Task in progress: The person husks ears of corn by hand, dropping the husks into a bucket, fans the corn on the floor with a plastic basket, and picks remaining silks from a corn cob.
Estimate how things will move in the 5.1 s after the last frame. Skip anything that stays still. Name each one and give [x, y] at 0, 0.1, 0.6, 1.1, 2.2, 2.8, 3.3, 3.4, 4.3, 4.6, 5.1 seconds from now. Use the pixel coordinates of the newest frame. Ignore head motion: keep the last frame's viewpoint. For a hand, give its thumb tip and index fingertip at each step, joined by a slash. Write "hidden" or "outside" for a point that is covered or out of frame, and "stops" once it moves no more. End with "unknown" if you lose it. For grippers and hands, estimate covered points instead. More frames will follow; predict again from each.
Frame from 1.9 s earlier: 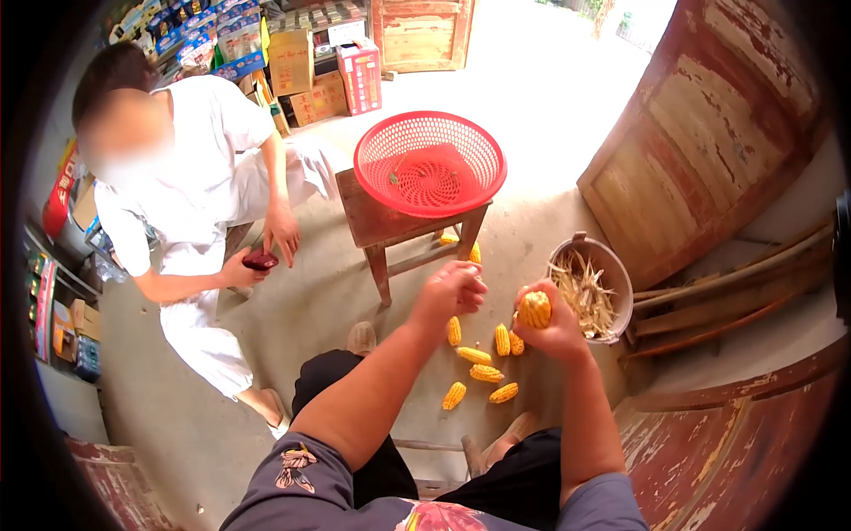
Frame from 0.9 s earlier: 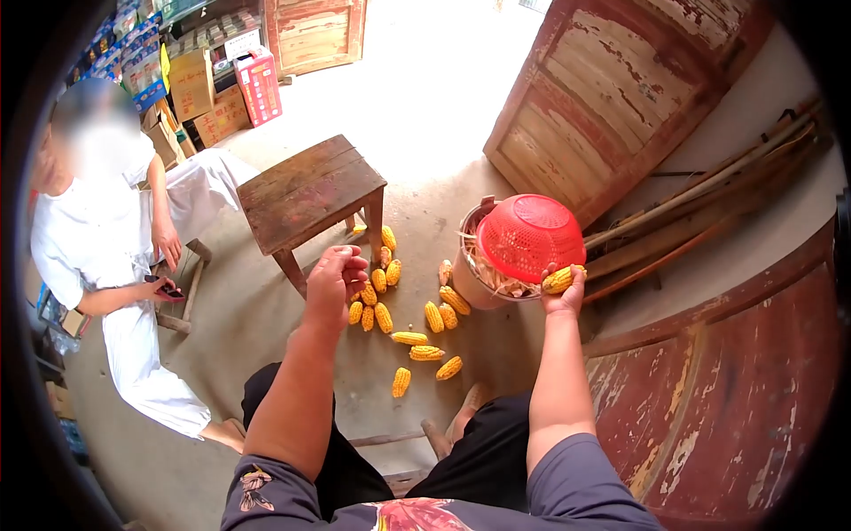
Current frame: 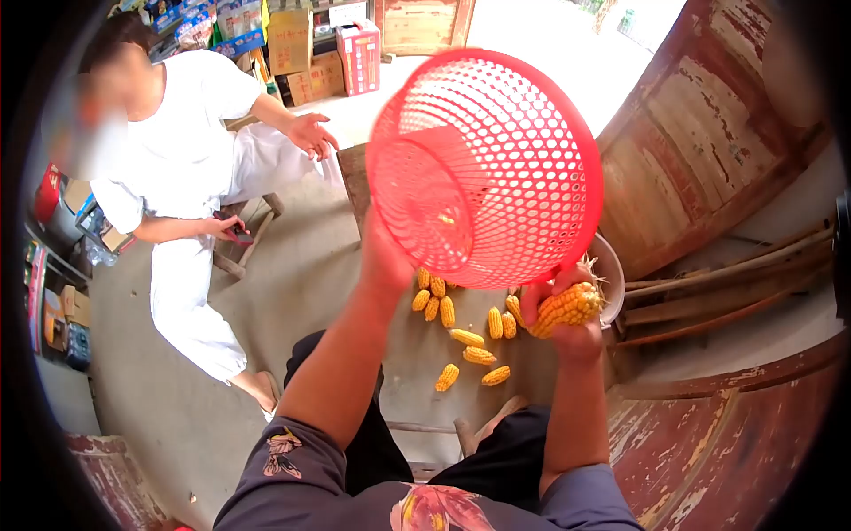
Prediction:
red plastic basket: [481, 170] [474, 162] [463, 198] [412, 131] [335, 132] [332, 154] [322, 155] [315, 160] [407, 151] stops
yellow corn cob: [565, 308] [556, 306] [481, 304] [508, 320] hidden hidden hidden hidden [503, 245] [530, 250] [539, 253]
yellow corn cob: [447, 377] [447, 377] [447, 377] [447, 377] [447, 377] [448, 379] [486, 377] stops
yellow corn cob: [479, 356] [479, 356] [479, 356] [479, 356] hidden [488, 367] [501, 383] stops
yellow corn cob: [467, 337] [467, 337] [467, 337] [467, 337] hidden [479, 354] [496, 356] stops
yellow corn cob: [424, 277] [424, 277] [424, 277] [424, 277] [445, 266] [484, 280] [484, 280] [484, 280] [484, 280] [484, 280] hidden
yellow corn cob: [437, 284] [437, 284] [437, 284] [437, 284] [456, 259] [496, 277] [496, 277] [496, 277] [496, 277] hidden hidden
yellow corn cob: [452, 274] [452, 274] [452, 274] [452, 274] [466, 268] [504, 274] [504, 274] [504, 274] hidden hidden hidden
yellow corn cob: [468, 270] [468, 270] [468, 270] [468, 270] [478, 269] [527, 250] stops
left hand: [386, 191]/[412, 172] [383, 193]/[402, 168] [408, 205]/[404, 192] [379, 186]/[383, 174] [313, 148]/[334, 148] [313, 159]/[335, 154] [293, 162]/[316, 161] [289, 165]/[308, 163] [372, 176]/[381, 182] [471, 235]/[474, 245] [546, 251]/[542, 248]
right hand: [559, 324]/[561, 283] [549, 331]/[552, 285] [485, 312]/[480, 284] [496, 328]/[509, 319] [437, 297]/[431, 276] [450, 357]/[445, 335] [438, 384]/[430, 368] [461, 368]/[454, 355] [508, 251]/[504, 236] [540, 263]/[538, 235] [558, 245]/[554, 246]

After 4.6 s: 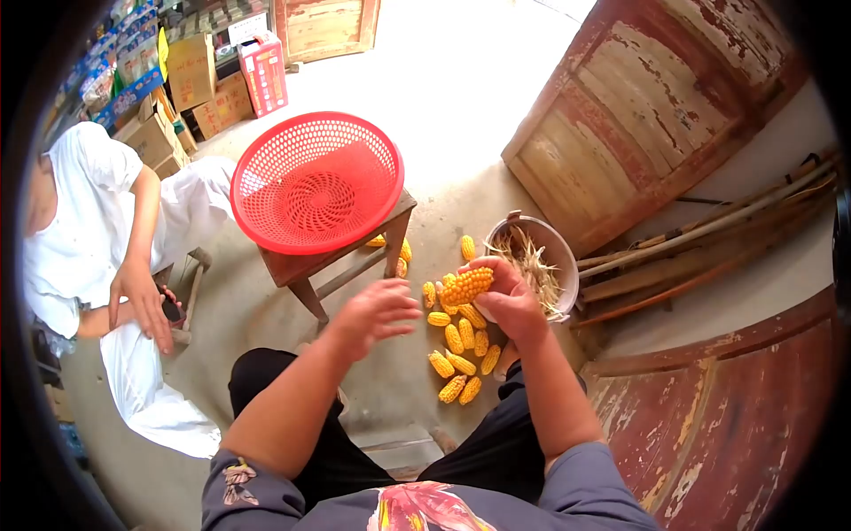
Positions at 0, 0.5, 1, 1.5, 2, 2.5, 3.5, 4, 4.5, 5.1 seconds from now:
yellow corn cob: [467, 284] [479, 276] [484, 272] [479, 271] [486, 275] [482, 274] [483, 268] [476, 260] [477, 263] [487, 287]
left hand: [397, 282]/[404, 285] [486, 274]/[481, 267] [492, 274]/[477, 254] [491, 278]/[477, 252] [492, 286]/[486, 263] [491, 284]/[485, 262] [488, 281]/[477, 248] [479, 264]/[478, 258] [484, 267]/[480, 262] [487, 301]/[481, 279]
right hand: [481, 297]/[474, 265] [498, 263]/[495, 264] [573, 267]/[592, 245] [506, 268]/[506, 262] [560, 251]/[564, 246] [501, 276]/[499, 277] [494, 281]/[490, 272] [496, 275]/[506, 261] [545, 256]/[550, 251] [499, 271]/[500, 271]

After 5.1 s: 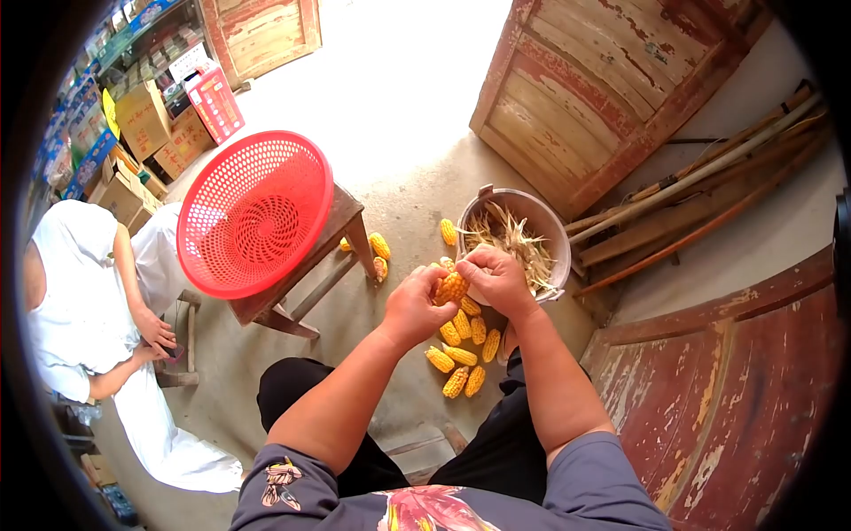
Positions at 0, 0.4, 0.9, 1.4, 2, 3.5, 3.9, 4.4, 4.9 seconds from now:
yellow corn cob: [451, 287] [446, 284] [440, 275] [437, 278] [427, 277] [435, 284] stops
left hand: [453, 302]/[444, 278] [447, 298]/[439, 275] [423, 275]/[450, 278] [430, 262]/[452, 273] [415, 255]/[448, 275] [426, 262]/[453, 264] [432, 263]/[455, 272] stops
right hand: [460, 267]/[462, 267] [529, 233]/[530, 226] [474, 258]/[467, 232] [489, 239]/[485, 246] [517, 239]/[520, 240] [461, 264]/[462, 268] [494, 243]/[491, 240] [490, 239]/[486, 247] [476, 254]/[477, 255]

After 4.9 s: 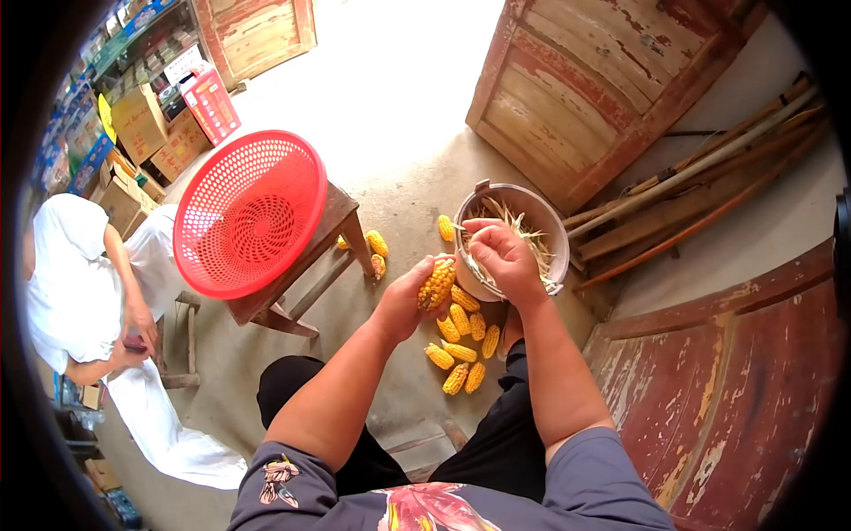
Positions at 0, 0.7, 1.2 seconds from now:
right hand: [471, 249]/[472, 250] [523, 223]/[524, 218] [456, 265]/[458, 261]

